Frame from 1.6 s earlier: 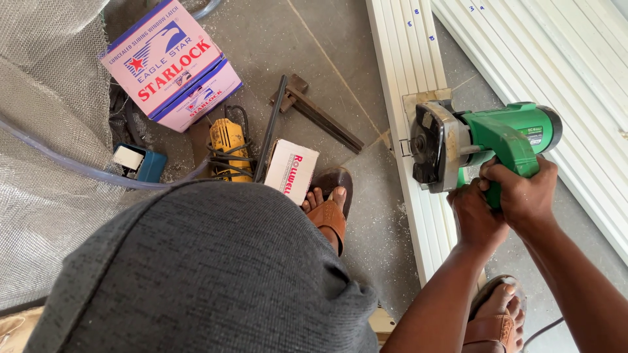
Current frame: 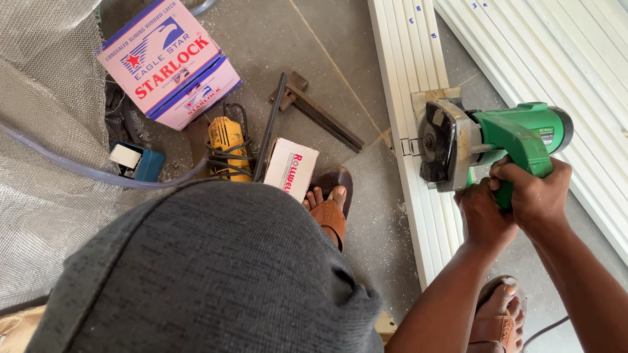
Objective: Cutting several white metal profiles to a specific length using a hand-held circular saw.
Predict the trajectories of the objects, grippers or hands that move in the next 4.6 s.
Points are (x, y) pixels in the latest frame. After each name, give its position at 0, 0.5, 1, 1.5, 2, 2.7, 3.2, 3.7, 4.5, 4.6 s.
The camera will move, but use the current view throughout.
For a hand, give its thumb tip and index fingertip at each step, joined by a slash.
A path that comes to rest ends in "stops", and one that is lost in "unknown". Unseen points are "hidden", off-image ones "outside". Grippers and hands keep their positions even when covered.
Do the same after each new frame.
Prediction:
green hand-held circular saw: (491, 141) (491, 141) (493, 139) (494, 138) (494, 138) (495, 141) (502, 141) stops
left hand: (519, 200)/(505, 197) (528, 199)/(514, 199) (527, 197)/(513, 198) (529, 197)/(513, 195) (527, 196)/(513, 195) (528, 199)/(514, 200) (536, 204)/(521, 202) stops
right hand: (504, 169)/(500, 168) (507, 171)/(504, 169) (511, 166)/(504, 168) (509, 166)/(504, 166) (508, 166)/(504, 167) (509, 170)/(504, 169) (522, 167)/(519, 167) (516, 168)/(511, 171) stops

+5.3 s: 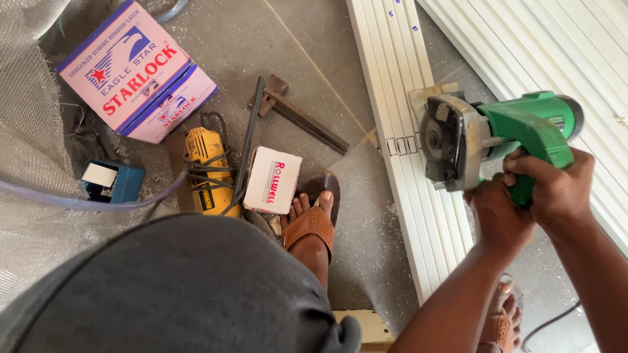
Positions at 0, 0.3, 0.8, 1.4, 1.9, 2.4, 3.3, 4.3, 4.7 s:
left hand: (537, 196)/(521, 196) (535, 192)/(518, 191) (534, 187)/(518, 184) (529, 187)/(515, 181) (532, 185)/(514, 182) (529, 185)/(512, 185) (528, 186)/(512, 185) (542, 190)/(526, 189) (541, 190)/(524, 188)
right hand: (518, 162)/(514, 161) (519, 160)/(513, 159) (517, 157)/(511, 155) (512, 156)/(508, 154) (512, 154)/(506, 152) (510, 154)/(503, 152) (509, 156)/(504, 154) (525, 156)/(519, 151) (525, 156)/(520, 156)

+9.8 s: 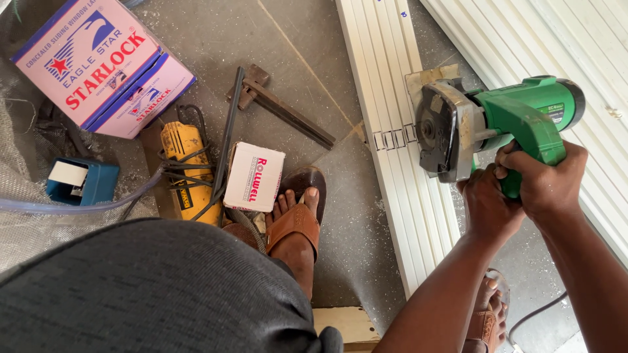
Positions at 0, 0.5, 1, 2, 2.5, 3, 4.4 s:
left hand: (532, 191)/(512, 187) (536, 190)/(520, 189) (535, 192)/(518, 187) (536, 189)/(517, 189) (534, 190)/(517, 187) (543, 187)/(527, 189) (535, 192)/(517, 188)
right hand: (510, 157)/(506, 156) (523, 153)/(519, 153) (522, 153)/(520, 152) (520, 153)/(516, 152) (518, 154)/(514, 153) (524, 151)/(522, 149) (522, 156)/(515, 156)

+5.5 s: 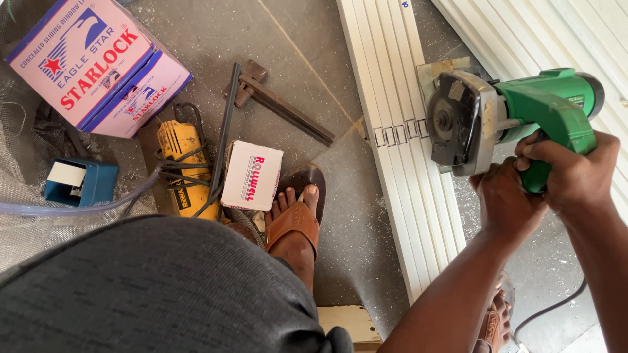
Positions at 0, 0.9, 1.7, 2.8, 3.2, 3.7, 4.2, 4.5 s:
green hand-held circular saw: (511, 116) (512, 112) (515, 114) (515, 115) (513, 114) (519, 112) (528, 113) (528, 113)
left hand: (549, 185)/(531, 184) (560, 186)/(541, 186) (558, 186)/(539, 184) (552, 185)/(537, 185) (553, 184)/(534, 183) (565, 181)/(546, 184) (561, 185)/(546, 186) (558, 186)/(544, 187)
right hand: (537, 149)/(529, 148) (543, 148)/(537, 143) (538, 148)/(532, 149) (537, 148)/(530, 151) (534, 149)/(528, 151) (551, 152)/(542, 140) (556, 157)/(554, 156) (556, 158)/(553, 155)

